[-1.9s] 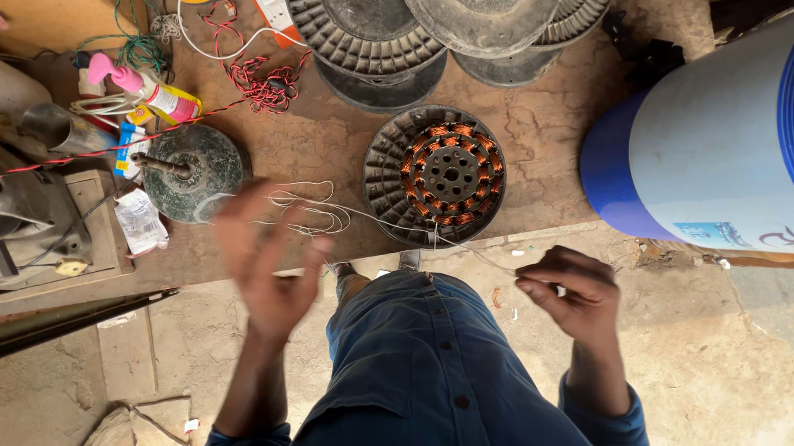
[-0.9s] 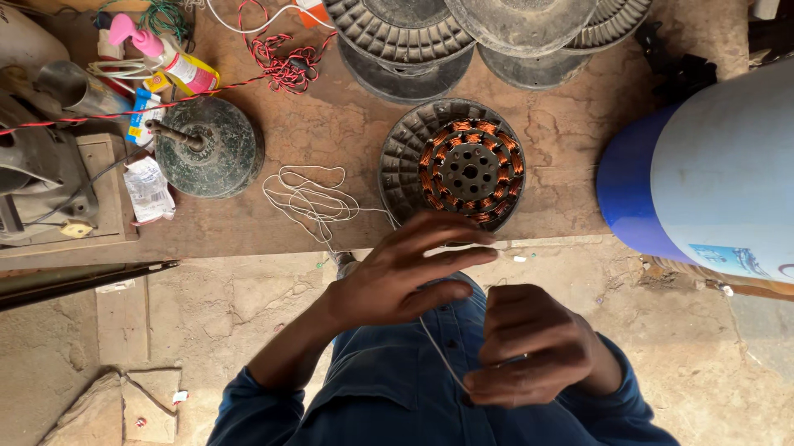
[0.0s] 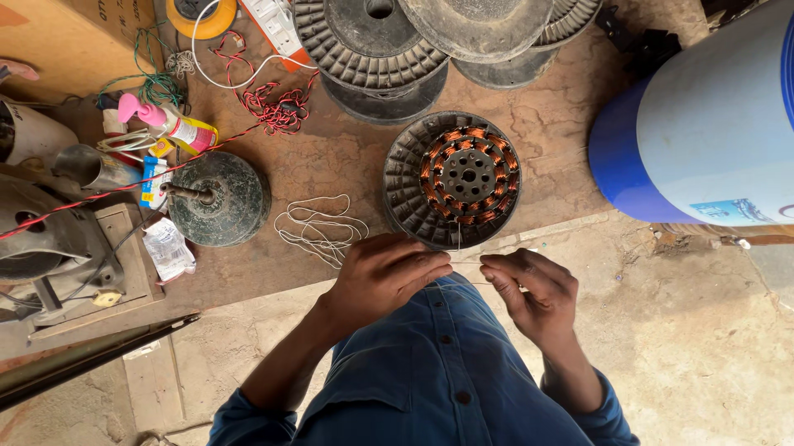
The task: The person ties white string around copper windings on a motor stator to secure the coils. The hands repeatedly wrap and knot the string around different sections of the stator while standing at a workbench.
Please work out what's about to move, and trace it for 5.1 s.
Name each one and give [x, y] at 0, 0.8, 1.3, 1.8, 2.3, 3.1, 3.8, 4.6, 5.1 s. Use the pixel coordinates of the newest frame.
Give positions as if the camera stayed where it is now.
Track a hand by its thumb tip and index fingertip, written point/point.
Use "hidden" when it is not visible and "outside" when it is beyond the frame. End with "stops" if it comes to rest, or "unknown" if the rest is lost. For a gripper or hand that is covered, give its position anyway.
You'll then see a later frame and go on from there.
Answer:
white string: [333, 235] [317, 232] [319, 229] [320, 226] [325, 219] [314, 221] [316, 221] [317, 221] [330, 223]
left hand: [449, 280]/[446, 263] [416, 263]/[413, 246] [442, 262]/[438, 247] [448, 247]/[436, 234] [454, 247]/[444, 236] [448, 230]/[435, 210] [436, 219]/[435, 212] [448, 219]/[451, 208] [455, 257]/[456, 246]
right hand: [481, 274]/[484, 261] [526, 269]/[536, 245] [466, 258]/[473, 247] [470, 261]/[479, 256] [493, 239]/[502, 239] [474, 203]/[485, 200] [470, 181]/[475, 177] [467, 184]/[473, 171] [407, 338]/[400, 316]

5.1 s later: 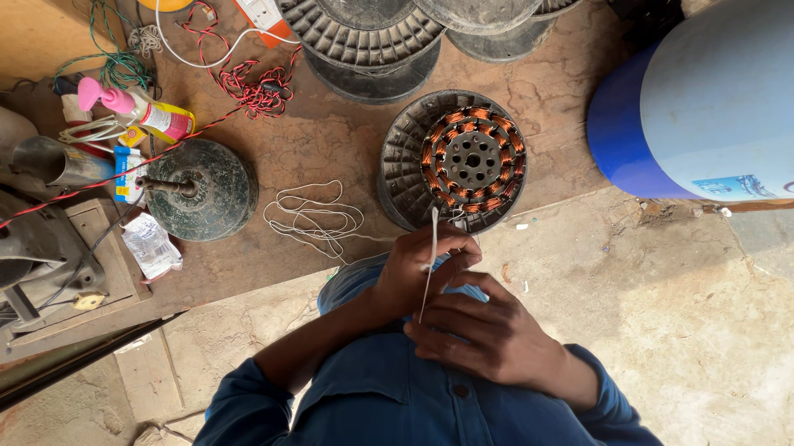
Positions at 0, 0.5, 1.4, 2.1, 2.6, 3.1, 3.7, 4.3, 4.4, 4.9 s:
white string: [337, 233] [347, 231] [362, 218] [442, 224] [457, 224] [441, 219] [463, 223] [450, 215] [450, 213] [456, 212]
left hand: [472, 262]/[473, 250] [492, 313]/[491, 301] [453, 249]/[465, 255] [446, 240]/[457, 243] [455, 242]/[463, 246] [438, 238]/[448, 241] [454, 251]/[463, 256] [433, 240]/[446, 246] [432, 239]/[444, 244] [443, 237]/[457, 246]
right hand: [428, 352]/[421, 332] [477, 248]/[480, 233] [581, 303]/[579, 286] [612, 277]/[598, 276] [568, 254]/[564, 248] [591, 254]/[572, 255] [535, 245]/[516, 231] [575, 279]/[570, 284] [564, 314]/[568, 322] [476, 244]/[487, 232]

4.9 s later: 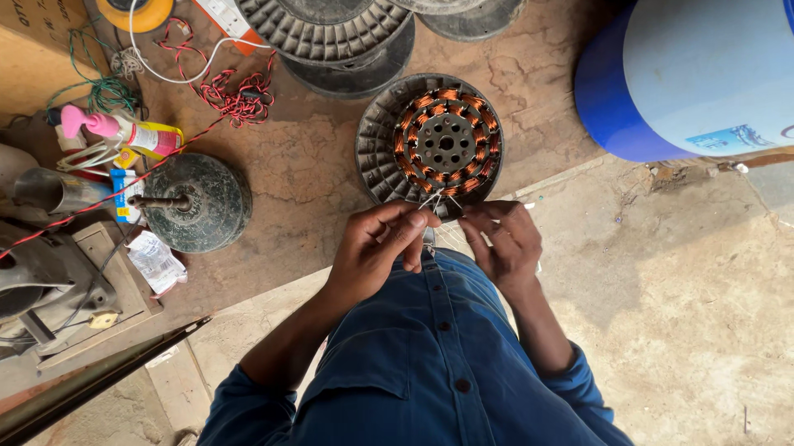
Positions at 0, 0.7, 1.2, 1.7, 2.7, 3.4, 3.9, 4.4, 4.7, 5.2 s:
white string: [437, 198] [458, 186] [443, 176] [413, 157] [419, 157] [420, 159] [430, 162] [464, 216] [457, 218] [442, 215]
left hand: [421, 225]/[438, 233] [443, 137]/[445, 92] [430, 205]/[427, 181] [433, 201]/[421, 175] [432, 205]/[438, 192] [426, 202]/[435, 185] [436, 205]/[435, 184] [433, 207]/[435, 192] stops
right hand: [463, 229]/[473, 216] [446, 221]/[453, 217] [437, 217]/[441, 214] [432, 184]/[438, 175] [435, 177]/[440, 166] [438, 179]/[443, 168] [450, 209]/[465, 202] [516, 268]/[516, 272] [494, 242]/[500, 233] [441, 231]/[448, 223]

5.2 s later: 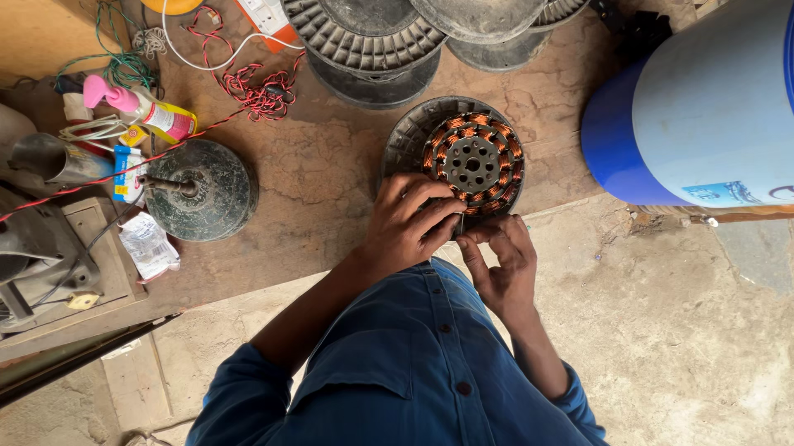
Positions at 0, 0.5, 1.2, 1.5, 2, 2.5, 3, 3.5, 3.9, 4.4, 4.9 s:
white string: [462, 225] [468, 225] [458, 229] [454, 230] [451, 238] [461, 244] [469, 248] [465, 245] [412, 238] [350, 246] [342, 247]
left hand: [455, 220]/[463, 203] [451, 216]/[457, 194] [457, 212]/[459, 203] [456, 209]/[458, 200] [448, 215]/[460, 203] [470, 276]/[480, 266] [467, 294]/[462, 262] [355, 263]/[361, 258] [504, 304]/[494, 264] [190, 251]/[155, 252] [453, 291]/[461, 280]
right hand: [457, 241]/[466, 234] [467, 247]/[472, 245] [452, 259]/[454, 260] [448, 265]/[450, 263] [452, 274]/[452, 271] [615, 276]/[616, 273] [477, 288]/[478, 281] [613, 243]/[613, 238] [504, 290]/[500, 282] [591, 226]/[589, 218] [540, 262]/[538, 254]

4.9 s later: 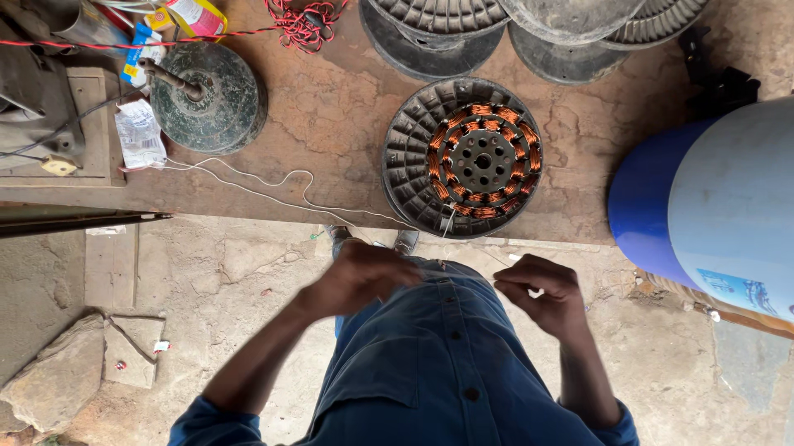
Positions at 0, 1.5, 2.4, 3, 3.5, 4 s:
white string: [304, 202] [285, 203] [303, 211] [315, 215] [310, 227] [278, 195]
left hand: [398, 285]/[409, 277] [461, 304]/[457, 300] [476, 335]/[490, 304] [433, 291]/[443, 281] [455, 296]/[468, 279] [425, 269]/[431, 256]
right hand: [498, 287]/[498, 278] [483, 281]/[483, 271] [444, 356]/[451, 342] [517, 367]/[514, 344] [492, 356]/[495, 338] [428, 280]/[438, 251]

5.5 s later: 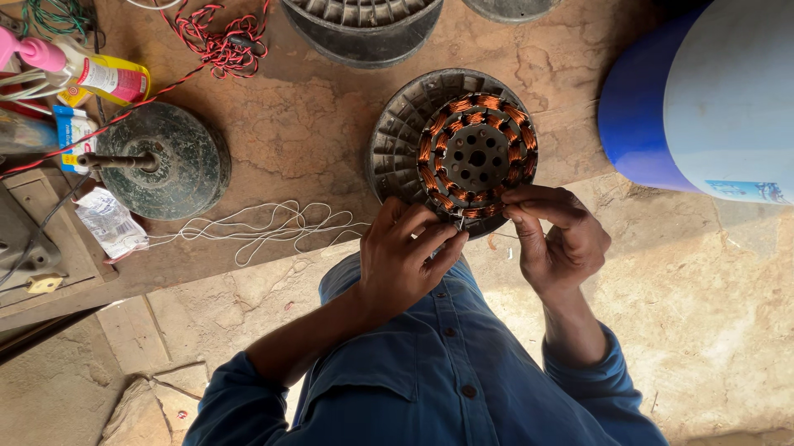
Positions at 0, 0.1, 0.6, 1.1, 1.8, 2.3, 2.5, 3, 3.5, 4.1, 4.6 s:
white string: [273, 232] [272, 233] [270, 228] [274, 232] [327, 230] [323, 232] [301, 229] [321, 248] [307, 240] [349, 238] [438, 203]
left hand: [464, 240]/[453, 231] [463, 239]/[452, 230] [456, 225]/[449, 210] [465, 237]/[480, 223] [489, 319]/[493, 307] [474, 292]/[493, 276] [417, 234]/[446, 241] [451, 260]/[464, 260] [444, 260]/[454, 260] [455, 260]/[464, 260] [434, 250]/[446, 256]
right hand: [509, 207]/[524, 204] [505, 208]/[523, 204] [486, 185]/[497, 177] [481, 185]/[487, 173] [493, 342]/[504, 319] [515, 271]/[512, 265] [567, 272]/[565, 265] [568, 261]/[568, 250] [601, 283]/[587, 278] [507, 257]/[482, 225] [579, 306]/[570, 310]

